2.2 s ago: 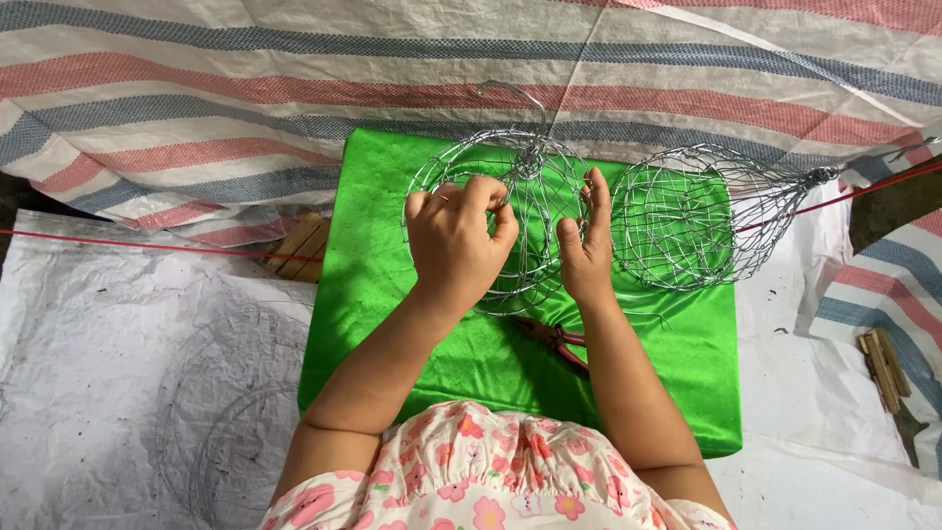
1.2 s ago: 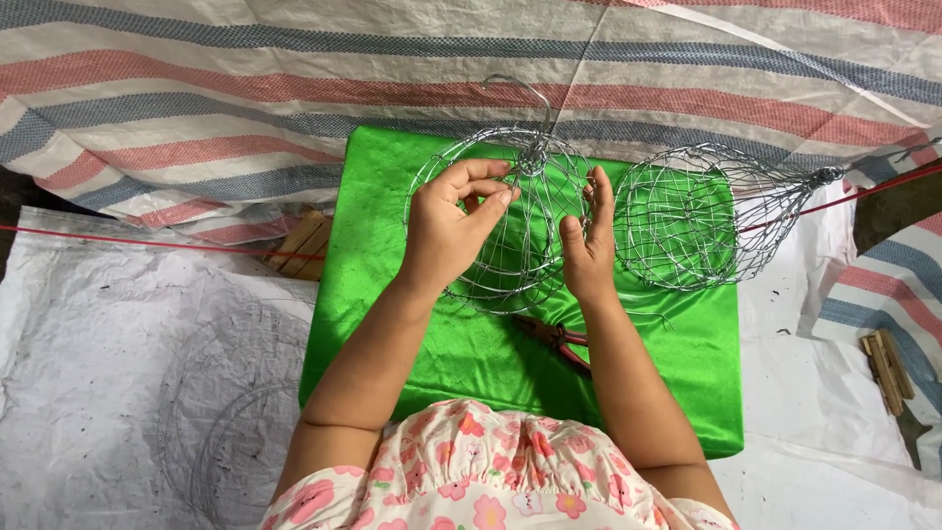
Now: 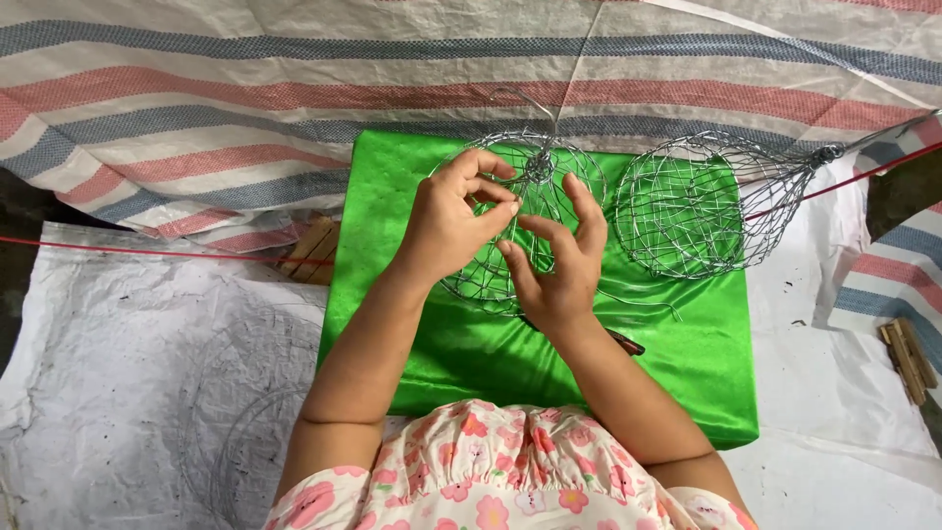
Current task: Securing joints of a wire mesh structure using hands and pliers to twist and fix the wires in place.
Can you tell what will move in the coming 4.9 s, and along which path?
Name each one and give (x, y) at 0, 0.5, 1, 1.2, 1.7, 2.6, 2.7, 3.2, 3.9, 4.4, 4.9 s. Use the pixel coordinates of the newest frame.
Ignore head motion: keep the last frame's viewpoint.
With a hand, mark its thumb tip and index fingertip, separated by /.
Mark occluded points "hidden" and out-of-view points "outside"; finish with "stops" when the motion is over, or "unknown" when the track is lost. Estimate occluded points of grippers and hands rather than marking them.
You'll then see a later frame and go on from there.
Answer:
left hand: (512, 211)/(514, 179) (516, 197)/(508, 195) (512, 188)/(504, 208) (516, 188)/(510, 193) (516, 183)/(507, 180) (519, 185)/(521, 187) (517, 185)/(522, 185) (509, 193)/(521, 188) (527, 193)/(496, 135) (539, 180)/(532, 128) (554, 204)/(536, 137)
right hand: (498, 238)/(520, 221) (520, 206)/(528, 215) (519, 199)/(527, 207) (518, 198)/(524, 215) (521, 204)/(521, 210) (517, 206)/(517, 195) (518, 203)/(518, 194) (511, 209)/(512, 201) (548, 217)/(578, 170) (507, 230)/(548, 157) (518, 236)/(551, 162)

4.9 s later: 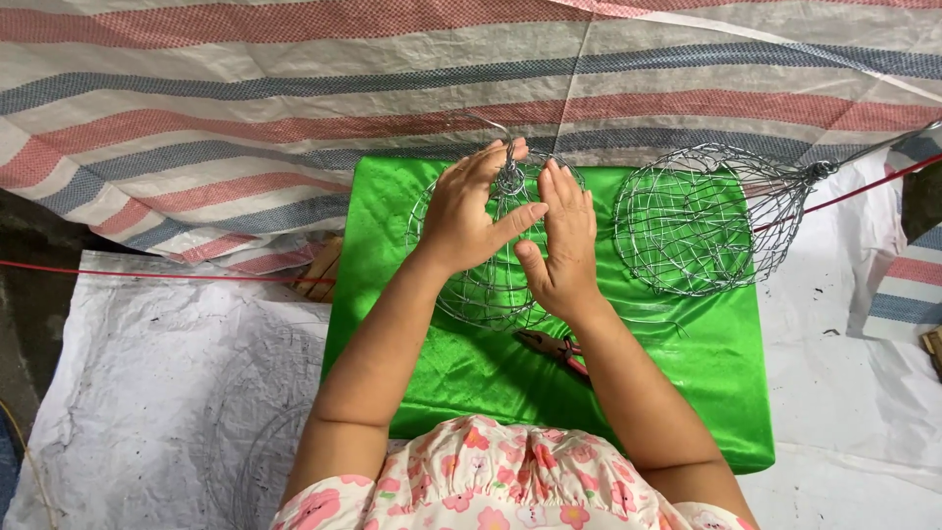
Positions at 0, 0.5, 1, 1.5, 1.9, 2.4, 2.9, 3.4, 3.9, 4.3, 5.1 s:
left hand: (545, 212)/(525, 149) (542, 209)/(520, 141) (523, 201)/(520, 165) (510, 203)/(507, 169) (519, 191)/(508, 176) (520, 190)/(501, 185) (519, 180)/(502, 190) (531, 205)/(522, 166) (537, 195)/(512, 174) (534, 191)/(513, 176) (532, 201)/(506, 187)
right hand: (511, 245)/(541, 171) (510, 247)/(541, 171) (509, 249)/(540, 175) (514, 229)/(534, 184) (520, 198)/(532, 181) (525, 193)/(532, 185) (531, 188)/(536, 185) (528, 207)/(545, 181) (511, 217)/(558, 198) (515, 214)/(555, 203) (510, 220)/(552, 209)

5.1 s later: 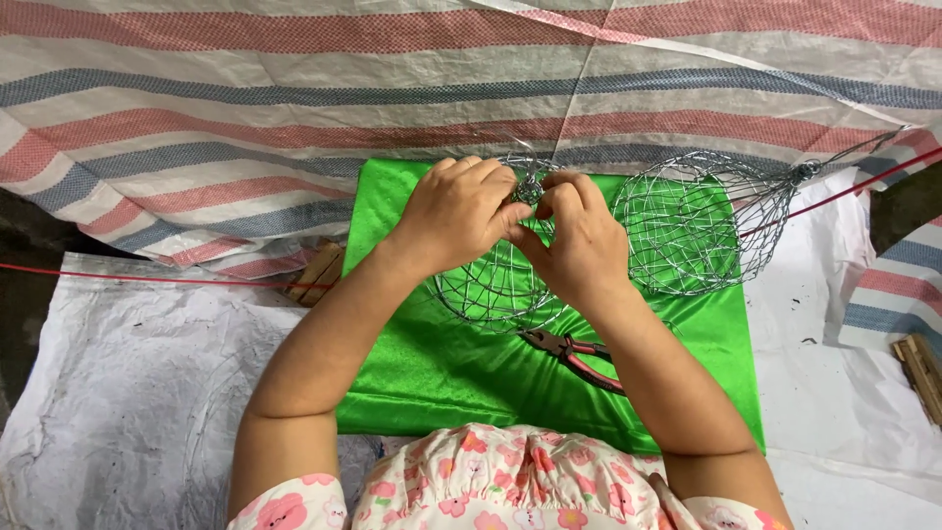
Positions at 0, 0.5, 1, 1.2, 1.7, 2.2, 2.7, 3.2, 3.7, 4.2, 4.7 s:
red and black pliers: (564, 347) (564, 347) (565, 355) (583, 371) (580, 314) (545, 286) (553, 283) (550, 282) (545, 279) (546, 282) (544, 297)
left hand: (529, 208)/(503, 194) (532, 199)/(530, 164) (533, 203)/(526, 180) (529, 201)/(522, 183) (533, 201)/(524, 184) (530, 202)/(534, 179) (539, 207)/(542, 177) (542, 207)/(544, 174) (547, 202)/(549, 173) (551, 197)/(553, 174) (535, 219)/(544, 157)
right hand: (506, 227)/(548, 216) (578, 302)/(601, 291) (565, 380)/(576, 344) (588, 401)/(603, 382) (571, 337)/(552, 327) (541, 302)/(517, 287) (559, 297)/(531, 285) (548, 292)/(528, 283) (534, 288)/(523, 280) (536, 285)/(529, 280) (545, 312)/(516, 286)

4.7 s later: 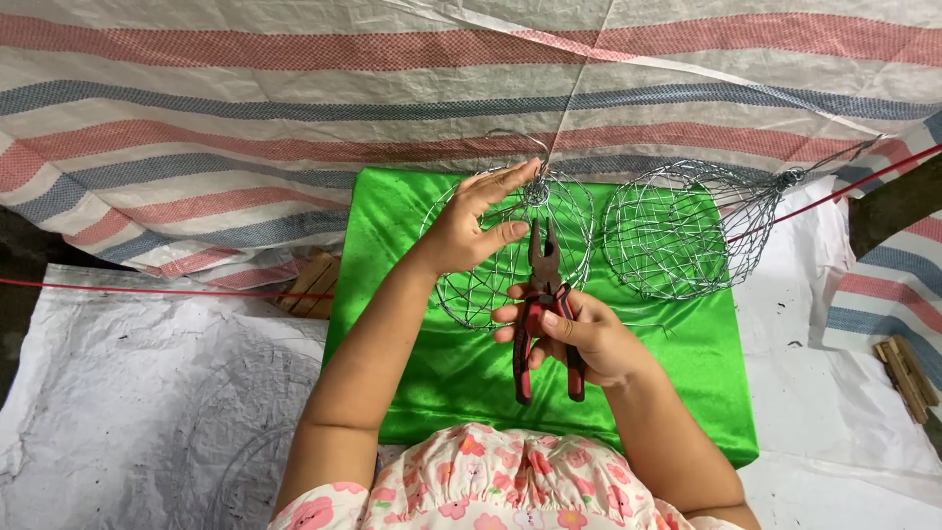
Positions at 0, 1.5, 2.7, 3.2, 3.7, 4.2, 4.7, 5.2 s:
wire mesh basket with hook: (506, 244) (519, 196) (488, 246) (489, 248) (488, 252) (497, 255) (488, 259) (487, 263)
red and black pliers: (546, 297) (569, 353) (498, 313) (499, 301) (502, 300) (507, 297) (514, 312) (526, 317)
left hand: (532, 224)/(541, 164) (462, 125)/(449, 70) (543, 258)/(502, 173) (552, 255)/(540, 182) (558, 242)/(538, 187) (564, 238)/(540, 195) (550, 237)/(538, 205) (546, 233)/(537, 206)
right hand: (543, 315)/(514, 290) (580, 398)/(534, 349) (505, 335)/(467, 304) (498, 313)/(470, 289) (502, 317)/(471, 293) (511, 294)/(481, 286) (519, 321)/(496, 308) (531, 329)/(507, 317)

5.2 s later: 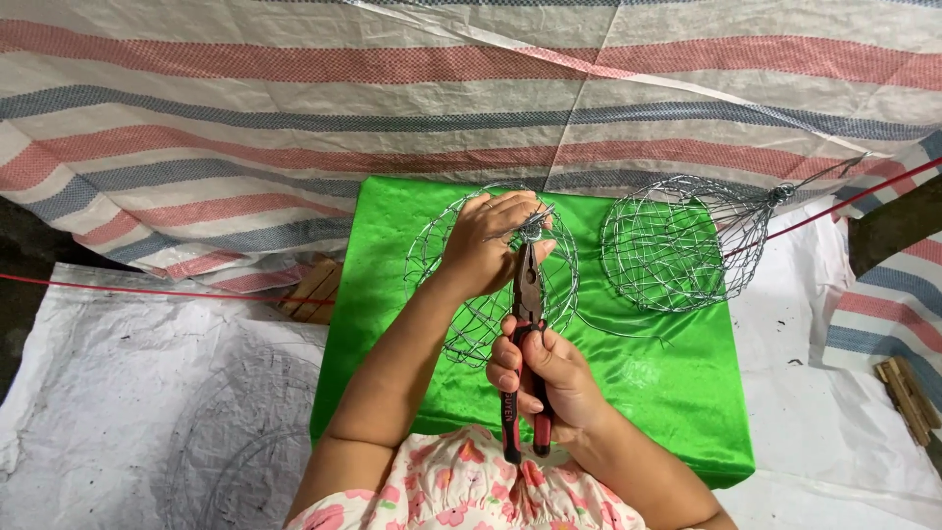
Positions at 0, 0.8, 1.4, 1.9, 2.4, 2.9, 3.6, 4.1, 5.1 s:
red and black pliers: (528, 327) (559, 318) (573, 317) (566, 315) (563, 323) (571, 335) (584, 311) (590, 272) (586, 272)
left hand: (550, 244)/(542, 218) (554, 259)/(543, 219) (549, 265)/(547, 230) (545, 266)/(544, 234) (527, 264)/(545, 241) (524, 276)/(535, 259) (523, 275)/(536, 236) (519, 263)/(531, 232) (515, 259)/(523, 233)
right hand: (534, 339)/(510, 326) (572, 317)/(545, 327) (591, 315)/(560, 329) (584, 315)/(554, 326) (588, 319)/(556, 332) (599, 328)/(560, 341) (571, 333)/(561, 311) (569, 284)/(577, 241) (572, 282)/(577, 243)

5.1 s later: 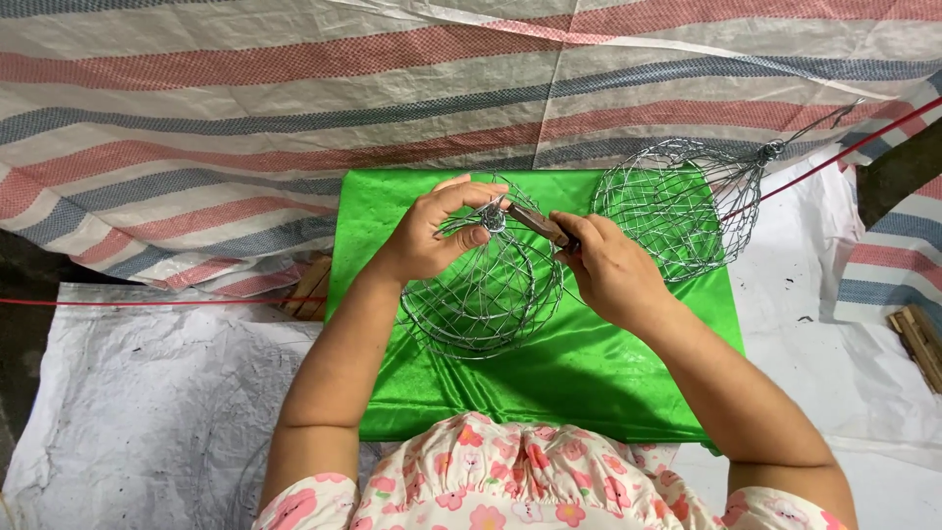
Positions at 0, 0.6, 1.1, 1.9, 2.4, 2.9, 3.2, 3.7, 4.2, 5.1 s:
red and black pliers: (571, 244) (570, 252) (567, 257) (555, 296) (520, 314) (504, 315) (521, 315) (535, 320) (528, 313) (580, 307)
left hand: (491, 236)/(500, 209) (498, 230)/(495, 208) (507, 225)/(501, 200) (501, 262)/(501, 198) (492, 270)/(499, 208) (491, 265)/(501, 208) (492, 258)/(501, 212) (496, 261)/(503, 207) (507, 272)/(507, 196) (497, 270)/(460, 191)
right hand: (558, 256)/(560, 216) (568, 260)/(570, 232) (567, 268)/(573, 237) (563, 319)/(530, 283) (526, 340)/(492, 292) (504, 331)/(486, 293) (532, 317)/(498, 303) (551, 328)/(510, 310) (543, 338)/(505, 303) (583, 322)/(561, 286)

